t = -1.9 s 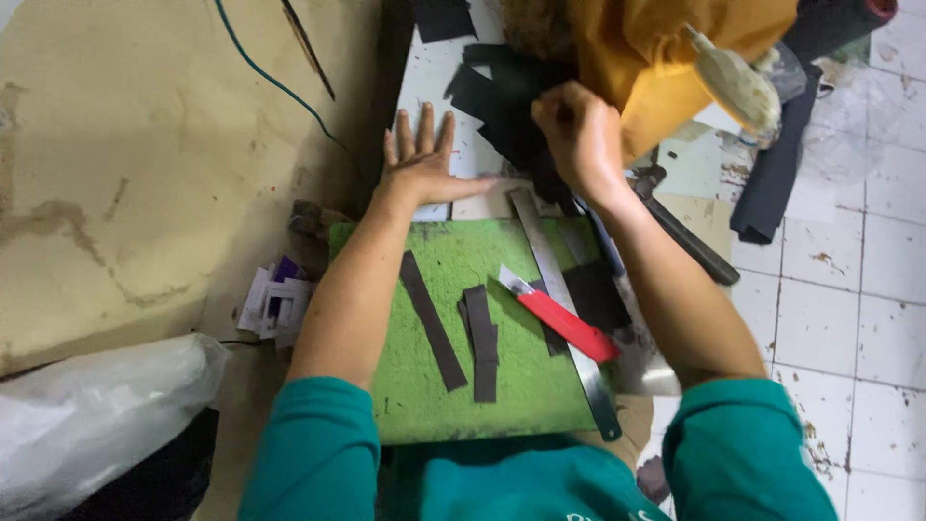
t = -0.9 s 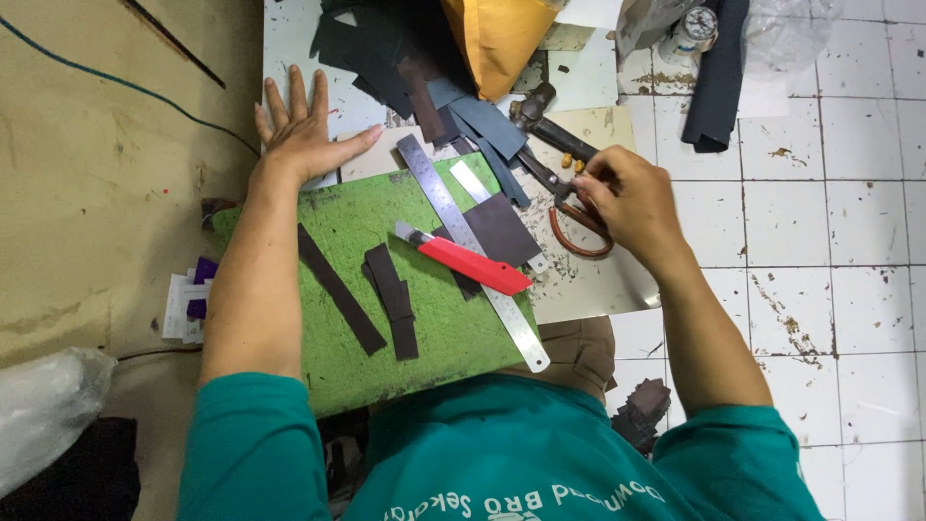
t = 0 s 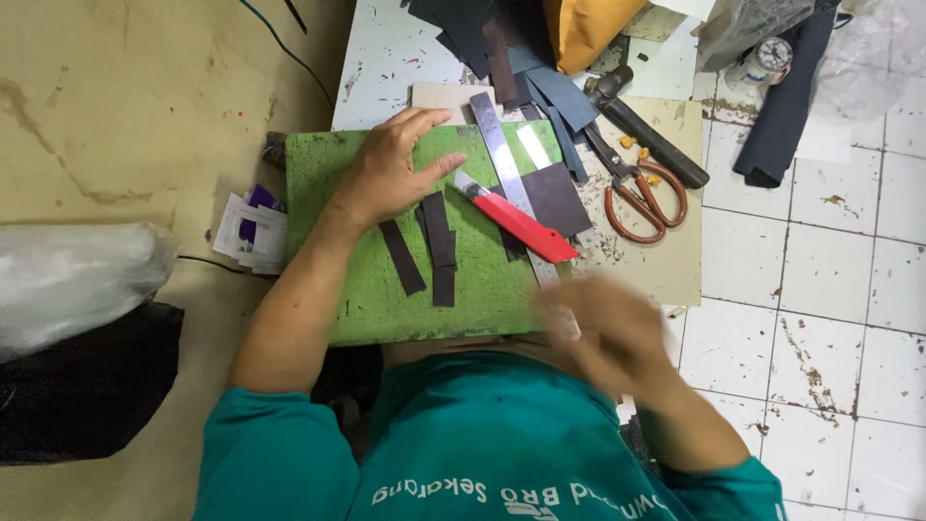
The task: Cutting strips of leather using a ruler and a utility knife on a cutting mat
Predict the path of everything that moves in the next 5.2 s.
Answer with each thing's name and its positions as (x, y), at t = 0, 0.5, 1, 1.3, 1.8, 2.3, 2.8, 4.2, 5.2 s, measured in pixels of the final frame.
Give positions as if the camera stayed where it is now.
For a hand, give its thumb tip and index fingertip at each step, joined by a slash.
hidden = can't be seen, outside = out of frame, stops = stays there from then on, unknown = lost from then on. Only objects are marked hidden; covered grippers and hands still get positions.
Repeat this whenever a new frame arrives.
red utility knife: (515, 220) (573, 253) (606, 330) (588, 328) (548, 371) (547, 372) (545, 370) (526, 225) (525, 219)
long steel ruler: (521, 211) (521, 211) (540, 233) (538, 225) (513, 247) (510, 245) (509, 243) (516, 268) (515, 269)
rectangular dark brown leather piece: (550, 203) (550, 203) (553, 208) (557, 216) (547, 228) stops
left hand: (459, 154)/(449, 116) (476, 203)/(476, 185) (510, 200)/(503, 193) (510, 209)/(512, 197) (469, 212)/(483, 166) (473, 218)/(478, 162) (460, 214)/(492, 182) (518, 272)/(501, 207) (520, 272)/(502, 205)
right hand: (553, 328)/(549, 330) (553, 275)/(576, 240) (577, 344)/(593, 343) (561, 341)/(578, 284) (538, 377)/(555, 328) (536, 378)/(552, 325) (535, 379)/(553, 328) (533, 286)/(534, 223) (537, 282)/(531, 218)

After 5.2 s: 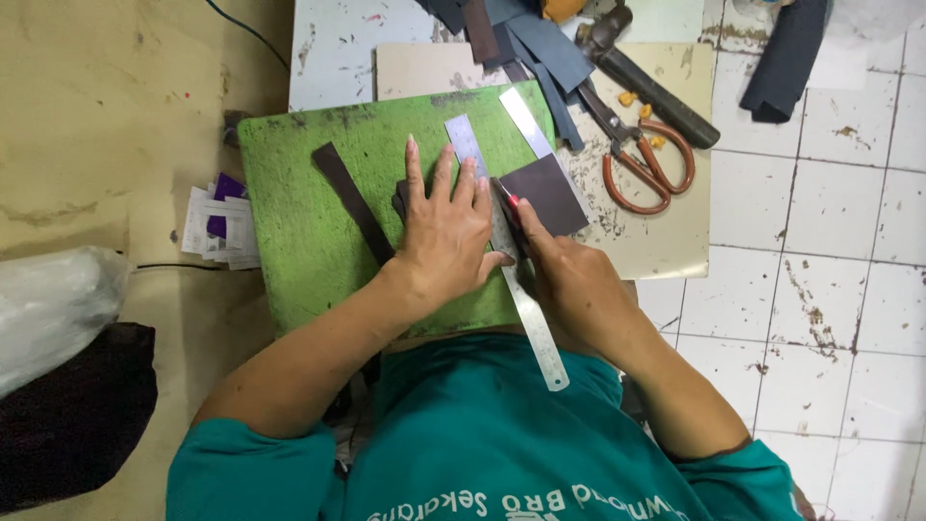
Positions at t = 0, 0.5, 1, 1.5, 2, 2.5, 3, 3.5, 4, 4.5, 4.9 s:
red utility knife: (511, 203) (560, 317) (621, 314) (611, 311) (635, 317) (539, 332) (534, 333) (532, 332) (531, 331) (538, 325) (519, 223)
long steel ruler: (505, 253) (505, 257) (585, 194) (568, 206) (606, 197) (495, 240) (493, 239) (492, 237) (490, 236) (497, 256) (500, 260)
rectangular dark brown leather piece: (544, 197) (544, 197) (544, 197) (544, 197) (532, 212) (520, 202) stops
dark brown leather strip: hidden hidden (498, 231) (438, 251) (438, 251) (438, 251) (438, 251) (438, 251) (438, 251) hidden hidden
left hand: (509, 259)/(485, 186) (508, 266)/(483, 190) (494, 206)/(478, 185) (430, 203)/(420, 162) (509, 208)/(497, 187) (443, 197)/(454, 140) (441, 201)/(452, 135) (450, 209)/(441, 131) (451, 200)/(463, 154) (500, 236)/(468, 174) (511, 259)/(470, 181)
right hand: (528, 271)/(518, 202) (536, 359)/(555, 295) (574, 323)/(629, 279) (572, 325)/(619, 276) (594, 328)/(633, 289) (521, 351)/(531, 304) (517, 351)/(525, 303) (516, 358)/(531, 308) (516, 356)/(530, 307) (531, 344)/(532, 308) (526, 276)/(528, 210)

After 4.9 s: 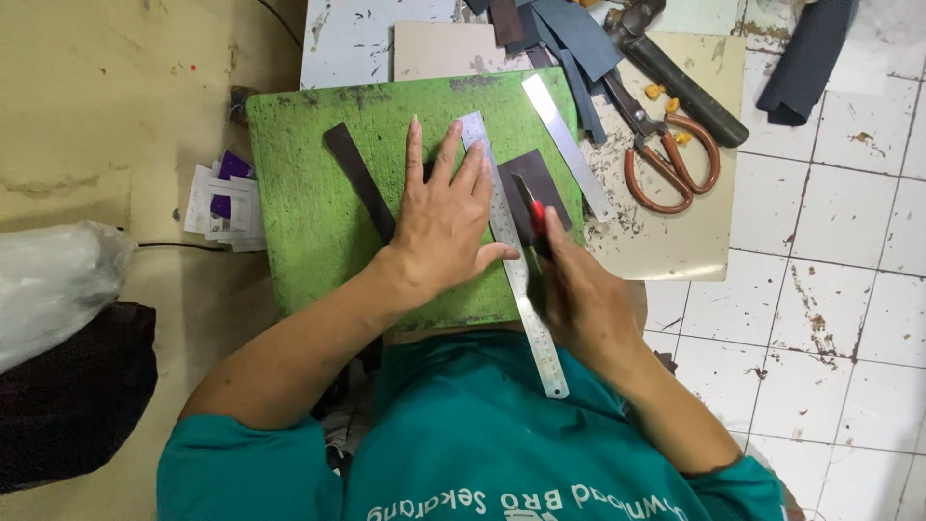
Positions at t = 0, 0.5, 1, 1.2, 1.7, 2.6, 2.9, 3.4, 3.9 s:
red utility knife: (537, 217) (516, 197) (549, 292) (543, 225) (519, 208) (609, 320) (578, 326) (565, 324) (564, 324)
long steel ruler: (514, 255) (510, 255) (513, 253) (512, 260) (510, 255) (583, 213) (541, 228) (531, 230) (530, 224)
dark brown leather strip: hidden hidden hidden hidden hidden (499, 223) (446, 240) (449, 262) (449, 262)
left hand: (525, 254)/(486, 171) (506, 252)/(487, 170) (527, 258)/(489, 159) (519, 255)/(485, 173) (508, 250)/(486, 170) (496, 202)/(483, 187) (445, 225)/(442, 175) (467, 188)/(490, 114) (474, 194)/(484, 113)
right hand: (541, 273)/(547, 205) (523, 264)/(523, 194) (583, 368)/(561, 295) (558, 295)/(553, 224) (521, 280)/(521, 208) (580, 339)/(605, 293) (553, 345)/(568, 299) (549, 346)/(561, 291) (549, 345)/(565, 300)

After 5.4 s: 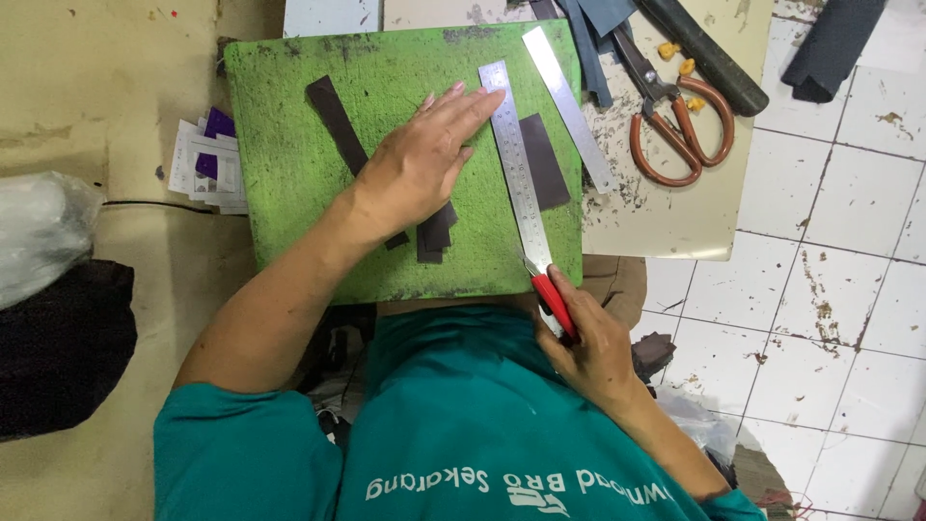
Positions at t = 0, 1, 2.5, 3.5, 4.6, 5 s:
red utility knife: (551, 300) (594, 247) (544, 148) (595, 296) (646, 284) (577, 222)
long steel ruler: (518, 185) (527, 224) (523, 227) (553, 171) (610, 162) (550, 117)
rectangular dark brown leather piece: (541, 164) (541, 164) (541, 164) (541, 164) (546, 178) (400, 149)
left hand: (466, 157)/(494, 93) (524, 204)/(500, 135) (526, 221)/(504, 135) (482, 150)/(464, 124) (543, 155)/(531, 135) (392, 138)/(387, 102)
right hand: (536, 323)/(554, 273) (584, 282)/(603, 225) (557, 221)/(555, 148) (561, 314)/(615, 257) (604, 298)/(664, 253) (559, 250)/(600, 189)

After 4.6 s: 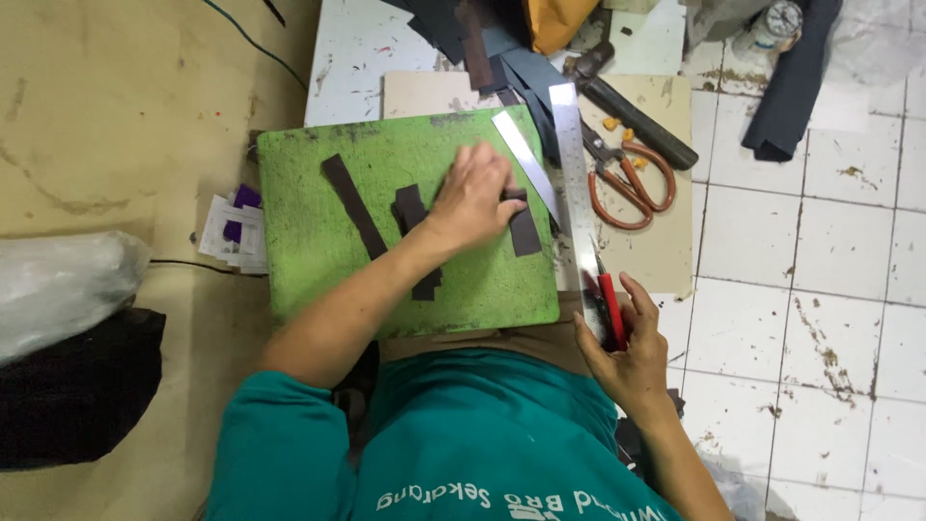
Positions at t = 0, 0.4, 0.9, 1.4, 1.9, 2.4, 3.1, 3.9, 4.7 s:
red utility knife: (612, 307) (547, 255) (508, 203) (521, 217) (521, 217) (521, 217) (521, 217) (521, 217) (507, 203)
long steel ruler: (577, 210) (519, 176) (506, 169) (515, 197) stops
rectangular dark brown leather piece: (522, 223) (396, 197) (386, 165) (383, 84) stops
jagged dark brown leather scrap: hidden hidden hidden hidden hidden hidden outside (506, 160) (437, 196)
left hand: (519, 204)/(507, 189) (390, 190)/(386, 162) (363, 132)/(371, 120) (370, 48)/(384, 44) (465, 17)/outside (490, 43)/(482, 31) outside (415, 95)/(472, 125) (423, 187)/(434, 178)
right hand: (578, 323)/(622, 278) (534, 281)/(562, 226) (509, 235)/(527, 202) (626, 155)/(627, 139) (622, 132)/(609, 133) (582, 243)/(586, 243) (574, 218)/(556, 232) (537, 183)/(539, 186) (514, 229)/(526, 201)

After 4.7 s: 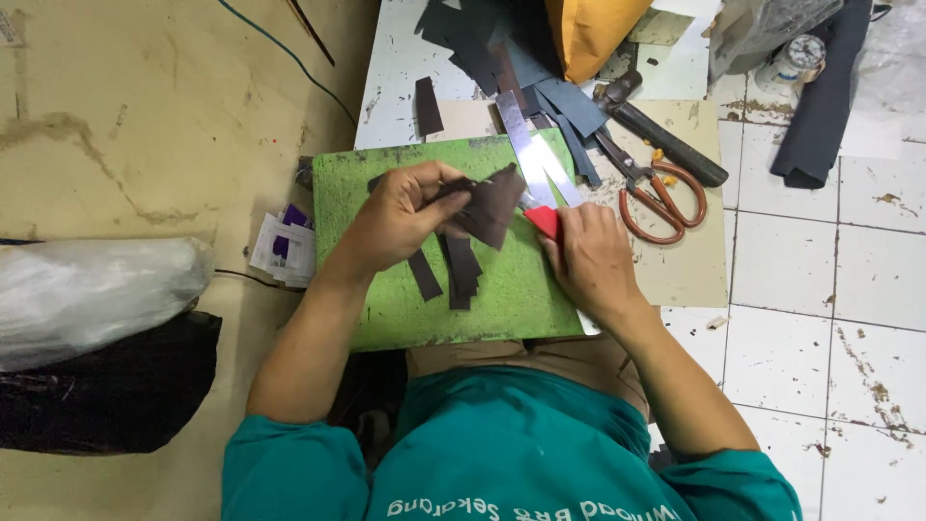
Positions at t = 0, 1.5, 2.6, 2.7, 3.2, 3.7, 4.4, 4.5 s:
red utility knife: (541, 220) (647, 391) (650, 394) (654, 399) (692, 390) (682, 394) (635, 377) (640, 373)
long steel ruler: (544, 207) (558, 305) (556, 307) (559, 310) (613, 275) (602, 285) (540, 288) (542, 287)
jagged dark brown leather scrap: (485, 205) (508, 276) (503, 273) (503, 273) (522, 271) (517, 252) stops
left hand: (472, 198)/(481, 190) (493, 251)/(497, 231) (477, 245)/(485, 222) (473, 247)/(480, 226) (512, 264)/(510, 256) (499, 277)/(495, 244) (479, 255)/(480, 233) (478, 255)/(479, 233)
right hand: (549, 245)/(560, 217) (618, 409)/(612, 352) (624, 406)/(614, 357) (624, 412)/(621, 359) (649, 390)/(663, 343) (641, 398)/(655, 349) (620, 397)/(608, 340) (625, 394)/(611, 336)

